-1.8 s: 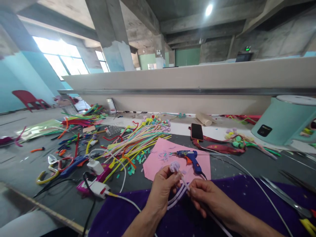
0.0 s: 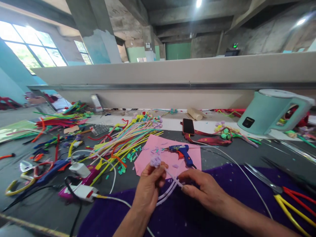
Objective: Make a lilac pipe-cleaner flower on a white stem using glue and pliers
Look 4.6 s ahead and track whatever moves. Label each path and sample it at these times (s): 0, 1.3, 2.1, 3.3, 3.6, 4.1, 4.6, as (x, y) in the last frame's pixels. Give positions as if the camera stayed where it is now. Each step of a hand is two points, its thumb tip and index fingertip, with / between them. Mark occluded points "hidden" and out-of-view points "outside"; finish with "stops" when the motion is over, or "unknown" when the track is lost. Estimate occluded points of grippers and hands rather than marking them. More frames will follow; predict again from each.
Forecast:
lilac pipe-cleaner flower with stem: (156, 163) (219, 158) (173, 174) (171, 166) (170, 169) (151, 158) (157, 156)
left hand: (165, 167)/(163, 166) (191, 190)/(188, 173) (177, 182)/(171, 159) (173, 176)/(175, 166) (173, 175)/(176, 176) (155, 163)/(157, 167) (161, 165)/(159, 167)
right hand: (182, 189)/(180, 188) (232, 163)/(228, 169) (176, 178)/(178, 193) (177, 177)/(177, 185) (174, 179)/(173, 190) (182, 195)/(184, 206) (277, 198)/(274, 202)

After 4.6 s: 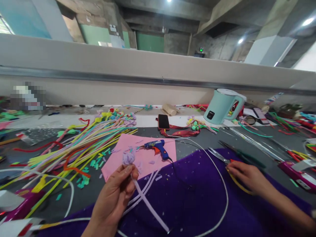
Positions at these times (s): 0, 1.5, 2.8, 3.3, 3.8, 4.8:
lilac pipe-cleaner flower with stem: (129, 159) (123, 160) (124, 163) (129, 167) stops
green-handled needle-nose pliers: (243, 155) hidden hidden hidden hidden (168, 180)
left hand: (134, 167)/(133, 170) (125, 167)/(129, 168) (119, 170)/(125, 167) (125, 172)/(128, 172) (125, 172)/(125, 175) (125, 171)/(126, 175)

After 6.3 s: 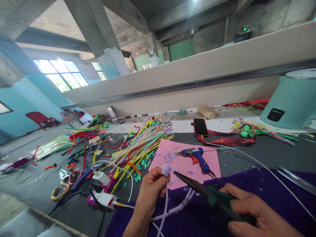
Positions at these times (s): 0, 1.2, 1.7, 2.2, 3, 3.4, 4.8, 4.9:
lilac pipe-cleaner flower with stem: (166, 170) (171, 175) (171, 175) (173, 177) (170, 178) (171, 178) (149, 177) (140, 183)
left hand: (169, 176)/(168, 178) (170, 178)/(172, 179) (169, 177)/(171, 181) (169, 179)/(173, 180) (171, 182)/(171, 187) (171, 182)/(172, 187) (151, 183)/(157, 182) (146, 194)/(151, 197)
right hand: (232, 227)/(249, 235) (235, 223)/(237, 229) (233, 223)/(233, 227) (234, 226)/(233, 226) (236, 223)/(238, 226) (238, 223)/(240, 224) unknown

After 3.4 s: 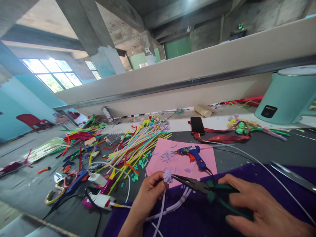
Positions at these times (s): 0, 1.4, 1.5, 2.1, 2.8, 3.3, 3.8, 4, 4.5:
lilac pipe-cleaner flower with stem: (168, 177) (145, 177) (135, 184) (161, 162) (169, 166) stops
left hand: (168, 181)/(168, 185) (147, 183)/(153, 182) (141, 195)/(146, 197) (158, 171)/(162, 178) (167, 171)/(171, 177) (167, 171)/(172, 176) (165, 172)/(170, 171) (165, 172)/(169, 168) (165, 172)/(168, 167)

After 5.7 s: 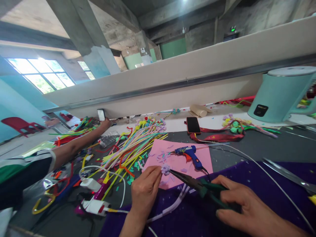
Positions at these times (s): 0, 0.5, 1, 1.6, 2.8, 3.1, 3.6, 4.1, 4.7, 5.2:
left hand: (161, 174)/(165, 170) (162, 174)/(165, 169) (162, 174)/(165, 169) (161, 175)/(166, 181) (161, 175)/(166, 174) (161, 176)/(167, 175) (164, 176)/(167, 182) (160, 176)/(166, 170) (160, 176)/(162, 178) (162, 177)/(164, 178)
right hand: (220, 213)/(228, 223) (219, 214)/(224, 224) (220, 214)/(230, 224) (224, 218)/(231, 227) stops

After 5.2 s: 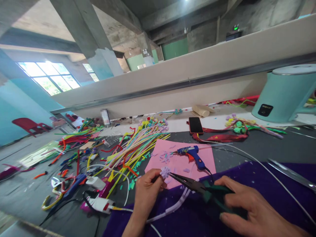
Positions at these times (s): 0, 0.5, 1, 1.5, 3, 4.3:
right hand: (226, 216)/(232, 226) (225, 214)/(232, 223) (224, 212)/(234, 223) (224, 213)/(232, 225) (226, 220)/(235, 232) (224, 217)/(234, 229)

